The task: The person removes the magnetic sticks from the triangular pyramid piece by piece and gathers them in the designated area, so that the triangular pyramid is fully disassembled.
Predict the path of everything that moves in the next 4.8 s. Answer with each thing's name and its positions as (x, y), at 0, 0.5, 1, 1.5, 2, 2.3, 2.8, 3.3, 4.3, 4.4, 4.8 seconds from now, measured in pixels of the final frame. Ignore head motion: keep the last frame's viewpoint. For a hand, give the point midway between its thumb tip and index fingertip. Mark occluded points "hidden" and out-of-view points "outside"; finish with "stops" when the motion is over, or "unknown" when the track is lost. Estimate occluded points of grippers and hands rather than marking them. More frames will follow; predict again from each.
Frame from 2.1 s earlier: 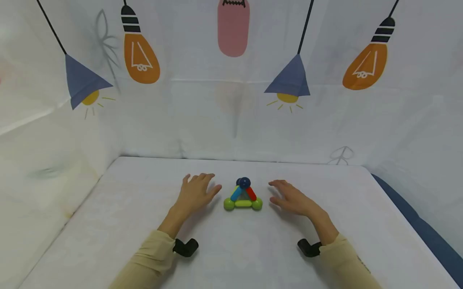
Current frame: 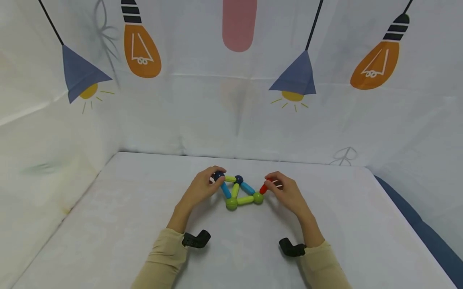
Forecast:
dark blue magnetic ball: (218, 176) (220, 189) (223, 197) (229, 200) (230, 200) (231, 206) (231, 207) (228, 196) (221, 171) stops
dark blue magnetic ball: (239, 180) (245, 184) (264, 187) stops
green magnetic ball: (231, 204) (244, 210) (247, 215) (254, 218) (255, 218) (259, 214) hidden hidden (259, 216) stops
green magnetic ball: (258, 198) (268, 198) (271, 203) (280, 202) (281, 203) (287, 205) (285, 205) (285, 205) hidden hidden hidden
light blue magnetic stick: (226, 190) (232, 201) (235, 206) (241, 209) (243, 209) (245, 211) (241, 209) (243, 213) stops
light blue magnetic stick: (247, 189) (256, 191) (269, 196) (269, 196) (269, 196) (269, 196) (269, 196) (269, 196) hidden hidden hidden
lime green magnetic stick: (229, 179) (233, 189) (236, 193) (240, 196) (241, 196) (246, 193) stops
lime green magnetic stick: (235, 191) (244, 196) (247, 200) hidden hidden hidden hidden hidden hidden hidden (259, 210)
lime green magnetic stick: (245, 201) (256, 204) (266, 212) stops
red magnetic stick: (264, 189) (278, 194) (283, 203) (292, 205) (292, 204) (298, 207) stops
left hand: (225, 176) (225, 193) (228, 198) (234, 203) (234, 206) (234, 210) (234, 210) (230, 198) (224, 171) (224, 171) (241, 193)
right hand: (267, 183) (283, 193) (281, 194) (241, 199) (242, 197) (247, 193) (241, 210) (239, 216) (248, 209) (253, 209) (258, 216)

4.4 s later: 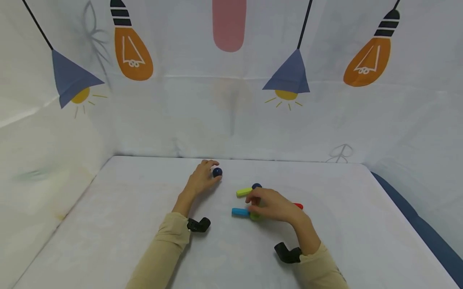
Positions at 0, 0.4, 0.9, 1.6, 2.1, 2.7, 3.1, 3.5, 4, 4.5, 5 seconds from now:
dark blue magnetic ball: (257, 187) (257, 187) (257, 187) (257, 187) (257, 187) (257, 187) (253, 190) (249, 194) (249, 196) stops
green magnetic ball: (255, 216) (255, 216) (253, 216) (253, 216) (252, 218) (252, 218) (252, 218) (253, 224) (253, 226) stops
light blue magnetic stick: (241, 212) (241, 212) (241, 211) (226, 202) (203, 190) stops
lime green magnetic stick: (245, 192) (245, 192) (245, 192) (245, 192) (245, 192) (245, 192) (245, 192) (239, 199) stops
left hand: (220, 172) (237, 194) (247, 217) (232, 207) (209, 194) (208, 194) (210, 190) (239, 201) stops
right hand: (248, 209) (254, 216) (250, 216) (250, 217) (251, 219) (251, 206) (256, 193) (252, 196) (250, 196) stops

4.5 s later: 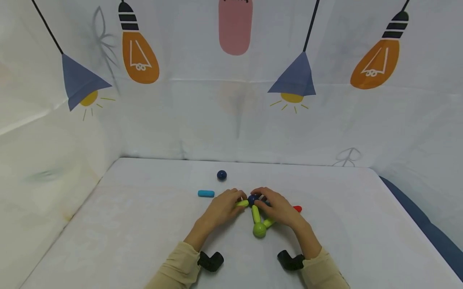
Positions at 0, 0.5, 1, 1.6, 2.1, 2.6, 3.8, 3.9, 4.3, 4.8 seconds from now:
dark blue magnetic ball: (253, 200) (252, 202) (251, 201) (251, 202) (251, 202) (251, 202) (251, 202) (251, 202) (251, 201) (242, 203)
lime green magnetic stick: (242, 203) (240, 203) (236, 204) (209, 196) stops
left hand: (246, 207) (245, 207) (238, 207) (212, 201) (209, 201) (209, 201) (247, 199) (250, 201) (254, 203) (246, 207)

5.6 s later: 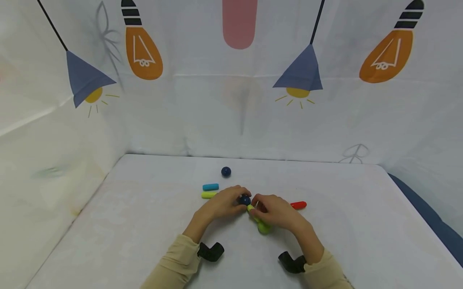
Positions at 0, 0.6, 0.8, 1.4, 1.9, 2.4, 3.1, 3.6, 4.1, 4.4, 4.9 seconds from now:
dark blue magnetic ball: (245, 200) (242, 193) (235, 185) (213, 170) (215, 172) stops
green magnetic ball: (264, 227) (263, 228) (263, 228) hidden hidden (265, 224) (267, 223) (257, 214) stops
lime green magnetic stick: (253, 213) (250, 212) (250, 211) (251, 209) (250, 212) (253, 216) (256, 215) (244, 210) (240, 210) (228, 202) (215, 198)
lime green magnetic stick: hidden hidden hidden hidden hidden hidden (276, 212) (269, 210) stops
red magnetic stick: (298, 206) (296, 202) (297, 202) (294, 197) (293, 196) (293, 195) (297, 197) (302, 207) (299, 210) (302, 210) hidden
left hand: (249, 204) (245, 197) (239, 188) (215, 171) (218, 172) (232, 175) (261, 218) (248, 215) (243, 216) (231, 208) (218, 202)
right hand: (252, 213) (249, 216) (249, 216) (248, 214) (249, 218) (261, 217) (267, 219) (257, 215) (254, 214) (255, 212) (265, 211)

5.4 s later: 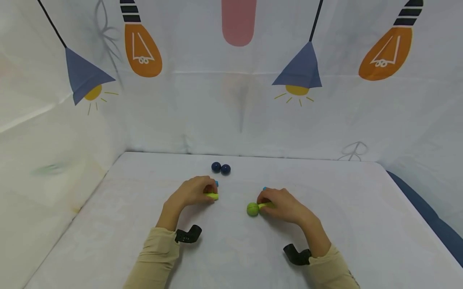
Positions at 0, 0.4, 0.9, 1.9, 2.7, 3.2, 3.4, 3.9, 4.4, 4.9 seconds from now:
green magnetic ball: (252, 210) (252, 210) (252, 209) (242, 188) (238, 169) (236, 173) stops
light blue magnetic stick: (265, 189) (265, 189) (265, 189) (265, 189) (265, 189) (265, 189) (265, 189) (265, 196) (253, 201) (252, 209)
lime green magnetic stick: (264, 206) (264, 206) (264, 205) (262, 207) (263, 207) (259, 211) (258, 212) (260, 214) (268, 210) (276, 206)
red magnetic stick: hidden hidden hidden hidden hidden hidden hidden hidden (261, 190) (254, 200)
left hand: (214, 200) (222, 198) (256, 214) (245, 190) (240, 170) (245, 170) (260, 180) (268, 201) (253, 205) (251, 215)
right hand: (261, 210) (260, 211) (259, 210) (257, 212) (258, 212) (259, 209) (258, 214) (261, 221) (271, 219) (266, 208)

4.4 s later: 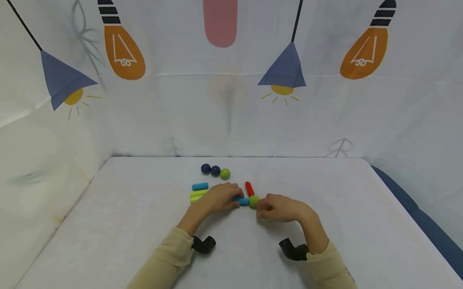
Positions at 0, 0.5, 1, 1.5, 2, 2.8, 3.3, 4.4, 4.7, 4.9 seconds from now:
light blue magnetic stick: (242, 201) (242, 209) (240, 208) (234, 213) (206, 204) (200, 204) (194, 206) (194, 206) hidden hidden
red magnetic stick: (250, 189) (244, 201) (242, 199) (237, 202) (237, 202) (237, 203) (237, 205) (236, 199) (226, 193) (218, 191)
left hand: (242, 205) (241, 215) (239, 213) (232, 216) (204, 209) (198, 207) (239, 209) (239, 203) (229, 196) (220, 196)
right hand: (260, 219) (256, 208) (251, 208) (247, 211) stops

